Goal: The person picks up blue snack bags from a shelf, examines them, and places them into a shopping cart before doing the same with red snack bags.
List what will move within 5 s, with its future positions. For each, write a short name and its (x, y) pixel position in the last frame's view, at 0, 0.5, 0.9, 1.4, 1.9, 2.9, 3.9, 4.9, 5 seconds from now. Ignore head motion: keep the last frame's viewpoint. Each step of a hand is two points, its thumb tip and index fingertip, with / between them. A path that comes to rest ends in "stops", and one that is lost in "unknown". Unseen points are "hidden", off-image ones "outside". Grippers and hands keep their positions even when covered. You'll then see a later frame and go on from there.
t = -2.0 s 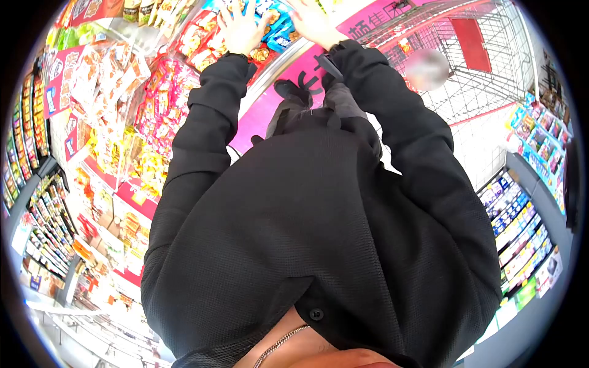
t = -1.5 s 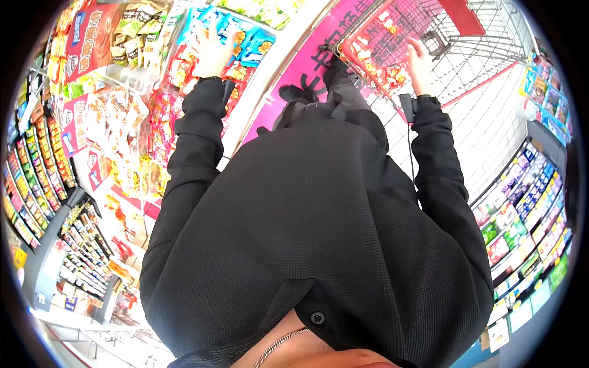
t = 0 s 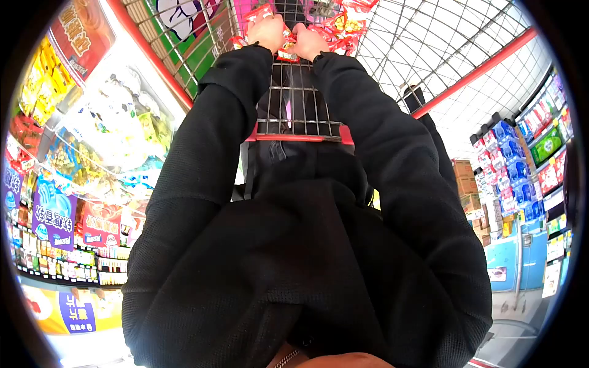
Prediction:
bunch of red snack bags: (289, 40) (303, 42) (320, 17) (268, 40) (180, 281) (208, 294) (205, 290) stops
left hand: (277, 34)/(278, 22) (286, 41)/(289, 32) (302, 17)/(293, 6) (226, 43)/(209, 8) (167, 284)/(151, 267) (200, 300)/(190, 297) (193, 288)/(187, 284) (199, 291)/(188, 285) (197, 289)/(188, 284)
right hand: (286, 50)/(295, 31) (311, 47)/(312, 37) (332, 14)/(334, 7) (321, 55)/outside (205, 282)/(165, 261) (200, 300)/(183, 285) (197, 297)/(184, 290) stops

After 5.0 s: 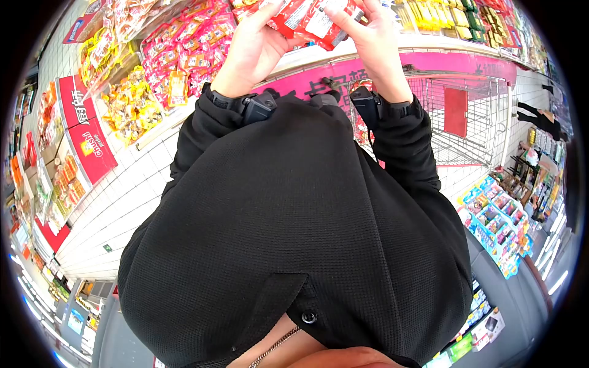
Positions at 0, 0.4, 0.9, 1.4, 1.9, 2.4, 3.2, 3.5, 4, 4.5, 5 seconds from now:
bunch of red snack bags: (311, 17) (309, 24) (276, 30) (258, 3) outside (281, 1) hidden hidden hidden hidden hidden
left hand: outside (301, 11)/(312, 1) (266, 32)/(256, 13) outside (247, 11)/outside (288, 3)/outside (430, 88)/(433, 87) (406, 94)/(408, 91) (381, 104)/(379, 102) (363, 118)/(365, 113) (364, 120)/(363, 115)
right hand: (331, 10)/outside (317, 10)/outside (290, 24)/(287, 21) outside outside (300, 5)/outside (431, 103)/(434, 102) (412, 115)/(413, 116) (371, 122)/(373, 120) (367, 130)/(368, 127) (368, 129)/(368, 126)

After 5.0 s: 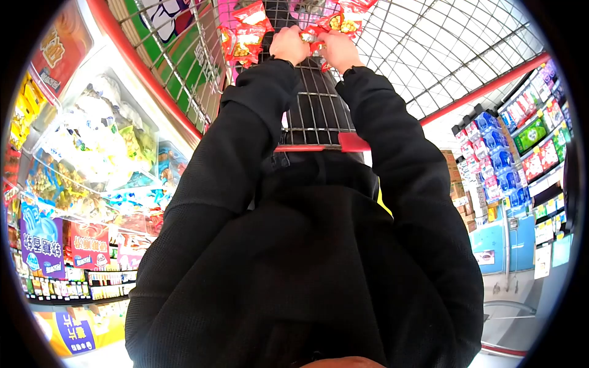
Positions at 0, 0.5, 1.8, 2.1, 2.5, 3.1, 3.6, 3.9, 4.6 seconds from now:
bunch of red snack bags: (312, 38) (308, 15) outside outside outside (213, 211) outside (169, 366) (187, 339)
left hand: (306, 43)/(298, 33) (296, 9)/(288, 4) outside outside outside (171, 260)/(69, 203) (173, 367)/(144, 363) (178, 365)/(156, 361) (187, 334)/(177, 332)
right hand: (323, 48)/(320, 40) (324, 11)/(327, 6) outside outside outside (499, 302)/(182, 32) outside outside (193, 357)/(178, 355)

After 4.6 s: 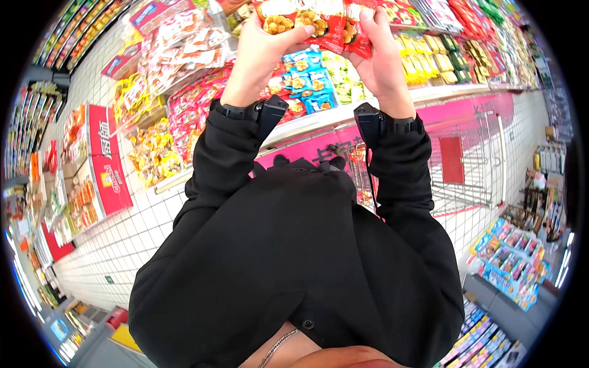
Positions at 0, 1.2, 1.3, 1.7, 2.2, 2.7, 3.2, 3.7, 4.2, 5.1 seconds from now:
bunch of red snack bags: (316, 21) (228, 59) (232, 58) (233, 56) (228, 58) (234, 60) (242, 66) (244, 71) (247, 74) (255, 87)
left hand: (306, 27)/(294, 9) (186, 68)/(195, 54) (186, 64)/(198, 51) (198, 49)/(217, 39) (222, 59)/(219, 49) (228, 65)/(231, 53) (234, 69)/(236, 58) (232, 78)/(232, 61) (230, 84)/(232, 68) (257, 86)/(241, 69)
right hand: (363, 12)/outside (244, 46)/(250, 15) (250, 44)/(257, 13) (234, 47)/(249, 21) (236, 43)/(236, 29) (243, 52)/(240, 42) (254, 66)/(259, 47) (269, 41)/(274, 34) (268, 47)/(270, 33) (266, 77)/(260, 74)

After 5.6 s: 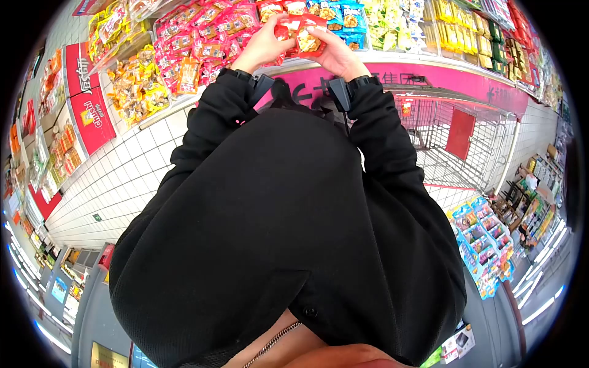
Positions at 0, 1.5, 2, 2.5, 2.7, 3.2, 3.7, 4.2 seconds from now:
bunch of red snack bags: (300, 36) (301, 36) (301, 33) (311, 30) (311, 30) (311, 30) hidden hidden
bunch of red snack bags: hidden hidden hidden hidden hidden hidden (426, 124) (393, 108)
left hand: (298, 40)/(286, 15) (298, 15)/outside (309, 39)/(308, 19) (316, 41)/(308, 15) (347, 37)/(342, 9) (421, 84)/(430, 70) (425, 125)/(432, 122) (392, 111)/(394, 104)
right hand: (311, 29)/(303, 25) (312, 33)/(322, 28) (314, 49)/(310, 36) (351, 60)/(349, 49) (383, 56)/(382, 47) (443, 99)/(445, 95) (426, 128)/(426, 126) (398, 120)/(395, 120)

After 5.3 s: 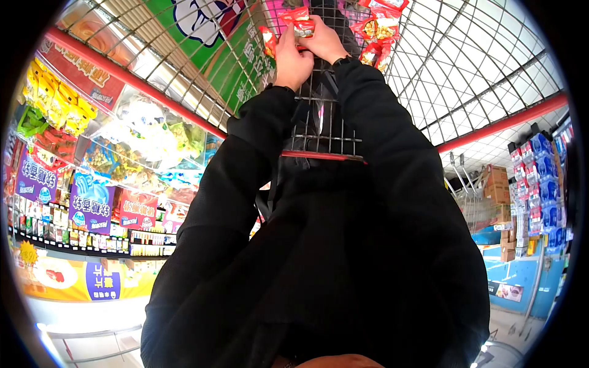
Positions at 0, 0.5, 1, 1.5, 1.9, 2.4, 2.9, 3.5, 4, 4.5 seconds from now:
bunch of red snack bags: (298, 23) (312, 20) (307, 19) (312, 16) (313, 12) (310, 39) (203, 294) (193, 310) (206, 301) (222, 289)
left hand: (305, 48)/(290, 23) (286, 24)/(268, 23) (292, 21)/(265, 19) (309, 22)/(296, 15) (305, 17)/(299, 11) (275, 42)/(275, 5) (192, 289)/(166, 275) (196, 309)/(178, 300) (208, 293)/(197, 293) (222, 287)/(208, 285)
right hand: (294, 40)/(306, 19) (320, 24)/(331, 13) (315, 18)/(319, 8) (319, 13)/(318, 0) (328, 14)/(325, 4) (350, 19)/outside (230, 322)/(198, 313) (201, 324)/(181, 317) (204, 312)/(186, 307) (209, 301)/(202, 296)

